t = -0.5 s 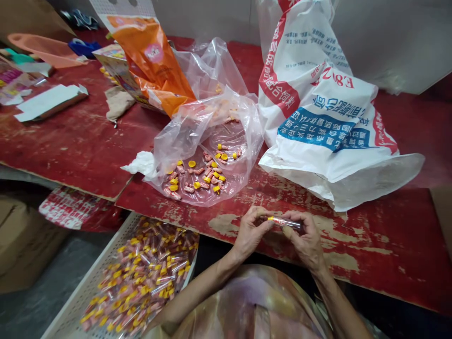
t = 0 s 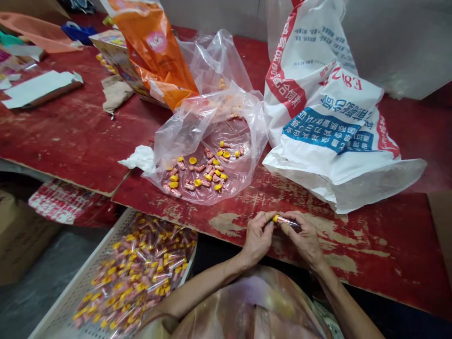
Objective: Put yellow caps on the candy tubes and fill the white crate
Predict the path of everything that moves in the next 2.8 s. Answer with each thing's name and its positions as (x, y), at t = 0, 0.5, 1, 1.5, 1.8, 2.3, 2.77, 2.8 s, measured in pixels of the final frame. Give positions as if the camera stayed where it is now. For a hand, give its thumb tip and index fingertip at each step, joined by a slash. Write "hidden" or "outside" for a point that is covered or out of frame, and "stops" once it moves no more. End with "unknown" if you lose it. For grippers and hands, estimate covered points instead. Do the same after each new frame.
yellow cap with pink candy: (275, 218) (275, 219) (275, 220) (269, 215) (267, 204) (260, 218) (260, 213) (260, 213)
clear plastic tube: (288, 221) hidden hidden hidden (275, 208) (269, 219) stops
left hand: (273, 221)/(281, 214) (275, 225)/(285, 226) (252, 207)/(258, 198) (249, 206)/(253, 196) (255, 210)/(255, 198) (268, 222)/(264, 211) (255, 210)/(261, 210) (254, 210)/(261, 210)
right hand: (282, 222)/(280, 217) (285, 225)/(280, 225) (281, 224)/(280, 229) (273, 212)/(275, 216) (277, 208)/(278, 203) (273, 208)/(267, 216) (272, 215)/(266, 215) (272, 214)/(266, 216)

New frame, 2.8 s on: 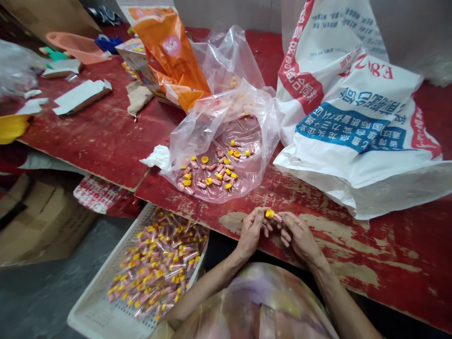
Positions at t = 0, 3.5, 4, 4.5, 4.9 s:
left hand: (263, 211)/(271, 211) (244, 118)/(247, 110) unknown

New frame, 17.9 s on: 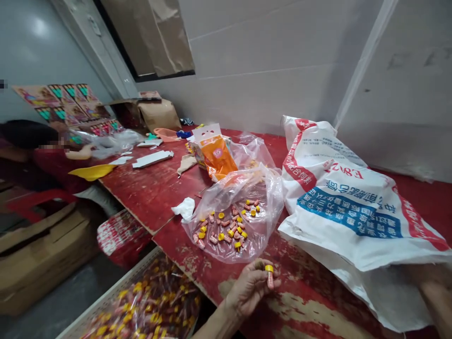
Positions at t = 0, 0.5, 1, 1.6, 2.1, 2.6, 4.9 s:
yellow cap with pink candy: (270, 273) (266, 279) (277, 274) (286, 285) (309, 303) (314, 307) hidden
clear plastic tube: hidden hidden hidden (300, 295) (319, 310) hidden hidden
left hand: (271, 276)/(269, 265) (270, 284)/(267, 271) (279, 277)/(275, 269) (288, 287)/(288, 283) (296, 314)/(311, 305) (285, 294)/(295, 286) (240, 234)/(244, 224)

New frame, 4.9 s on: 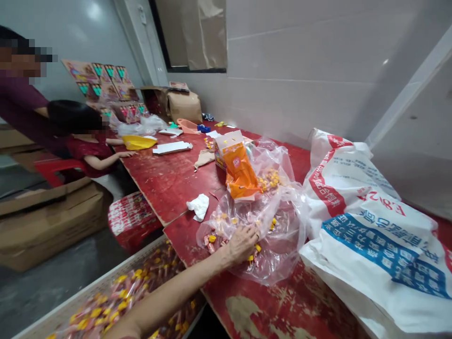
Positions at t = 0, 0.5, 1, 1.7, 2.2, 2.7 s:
orange snack bag: (240, 169) (240, 169) (229, 175) (193, 157) stops
clear plastic bag of caps: (258, 221) (257, 222) (254, 218) (249, 211) (247, 210) (257, 196)
left hand: (256, 245)/(260, 235) (217, 203)/(219, 205) (215, 205)/(217, 209) (214, 204)/(217, 207) (218, 201)/(217, 200) (217, 201)/(216, 198)

